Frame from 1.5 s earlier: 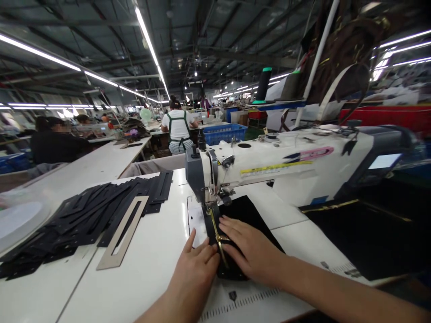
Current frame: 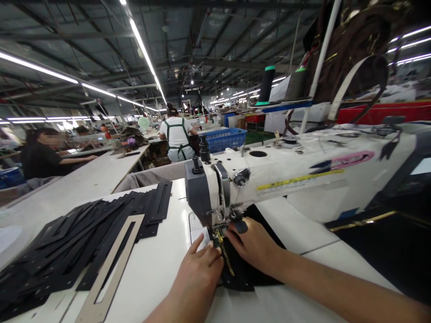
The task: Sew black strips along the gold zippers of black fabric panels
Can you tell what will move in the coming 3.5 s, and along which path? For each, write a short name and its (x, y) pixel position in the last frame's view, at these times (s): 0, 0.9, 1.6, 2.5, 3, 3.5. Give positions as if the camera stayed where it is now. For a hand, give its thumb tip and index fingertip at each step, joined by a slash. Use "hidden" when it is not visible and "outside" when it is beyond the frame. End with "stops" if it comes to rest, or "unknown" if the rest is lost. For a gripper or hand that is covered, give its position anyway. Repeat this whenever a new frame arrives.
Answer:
black fabric panel with gold zipper and attached strip: (248, 247) (251, 245) (256, 243) (249, 237) (246, 227) (247, 220)
left hand: (220, 263)/(227, 265) (218, 268)/(228, 267) (222, 270)/(230, 267) (218, 268)/(223, 265) (216, 249)/(219, 248) (213, 242)/(217, 242)

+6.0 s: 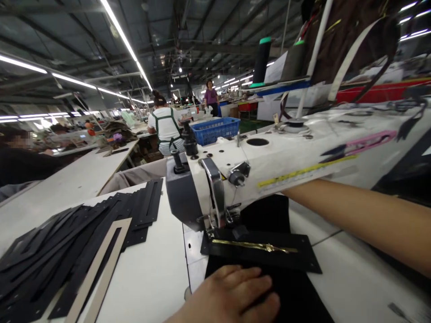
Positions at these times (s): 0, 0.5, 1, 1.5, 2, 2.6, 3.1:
black fabric panel with gold zipper and attached strip: (263, 265) (275, 266) (275, 270) (263, 271) stops
left hand: outside/(283, 316) (294, 313)/(311, 303) (223, 278)/(232, 269) (209, 260)/(217, 252) (211, 257)/(220, 252) (214, 259)/(218, 250) (214, 255)/(218, 253)

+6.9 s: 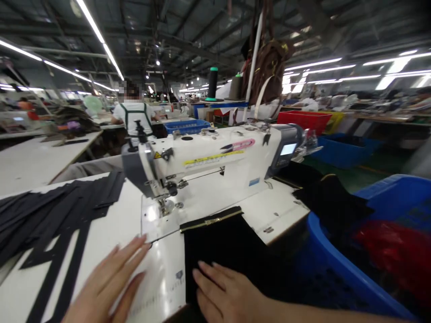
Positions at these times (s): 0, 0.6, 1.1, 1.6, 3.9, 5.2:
black fabric panel with gold zipper: (228, 262) (213, 273) (195, 279) (193, 238) (189, 242) (194, 237)
black slotted strip: (64, 274) (64, 274) (64, 274) (64, 274) (96, 299) (159, 258)
left hand: (142, 274)/(152, 248) (183, 245)/(185, 244) (169, 236)/(168, 245) (135, 252)/(150, 247) outside/(87, 291) (155, 253)/(163, 239)
right hand: (203, 302)/(197, 296) (212, 231)/(210, 232) (210, 224)/(214, 229) (179, 315)/(173, 309) (169, 248)/(160, 230) (166, 243)/(160, 221)

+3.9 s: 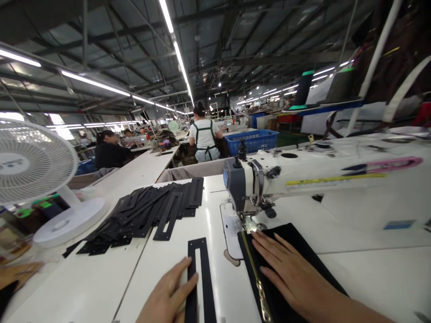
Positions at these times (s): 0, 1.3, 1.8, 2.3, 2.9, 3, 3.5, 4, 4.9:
black fabric panel with gold zipper: (290, 274) (294, 269) (295, 264) (291, 269) (300, 281) (301, 282) (296, 271) (291, 248) (291, 249)
black slotted strip: (200, 285) (249, 274) (251, 263) (249, 268) (258, 282) (259, 285) (259, 274) (260, 253) (260, 254)
left hand: (179, 292)/(197, 274) (248, 268)/(252, 254) unknown
right hand: (263, 270)/(248, 244) (262, 263)/(250, 234) (260, 259)/(251, 234) (265, 259)/(253, 234) (270, 273)/(252, 239) (271, 274)/(250, 240) (271, 266)/(250, 235) (270, 253)/(250, 227) (273, 254)/(252, 230)

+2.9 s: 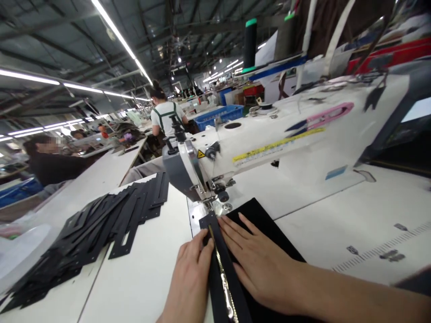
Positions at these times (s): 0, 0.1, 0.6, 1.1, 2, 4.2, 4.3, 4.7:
black fabric panel with gold zipper: (259, 260) (260, 262) (255, 251) (251, 227) (252, 228) (256, 228) (260, 231) (252, 229)
black slotted strip: (223, 274) (224, 278) (223, 265) (224, 240) stops
left hand: (203, 257)/(216, 240) (205, 257)/(216, 241) (206, 249)/(217, 233) (211, 235)/(218, 221) (212, 235)/(218, 221) (216, 241)/(219, 228) (213, 241)/(220, 229) (211, 239)/(222, 233)
right hand: (232, 262)/(212, 231) (233, 262)/(211, 233) (234, 252)/(210, 227) (234, 237)/(213, 216) (236, 237)/(215, 219) unknown

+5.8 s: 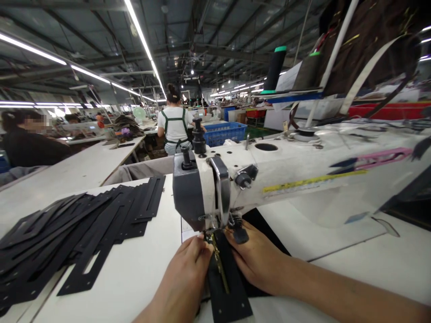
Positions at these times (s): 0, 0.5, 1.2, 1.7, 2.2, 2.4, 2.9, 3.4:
black fabric panel with gold zipper: (251, 251) (248, 250) (254, 248) (255, 251) (252, 240) (249, 235) (242, 229) (240, 227)
black slotted strip: (221, 260) (217, 249) (223, 253) (220, 257) (221, 246) (217, 244) (215, 238) (214, 237)
left hand: (209, 258)/(217, 248) (201, 274)/(218, 257) (210, 272)/(222, 266) (213, 295)/(222, 283) (210, 269)/(219, 262) (210, 267)/(219, 259) (207, 253)/(215, 252) (206, 250)/(211, 252)
right hand: (232, 249)/(212, 235) (223, 262)/(219, 262) (224, 226)/(226, 234) (244, 294)/(219, 281) (237, 267)/(221, 269) (234, 259)/(217, 260) (229, 240)/(221, 246) (227, 236)/(224, 245)

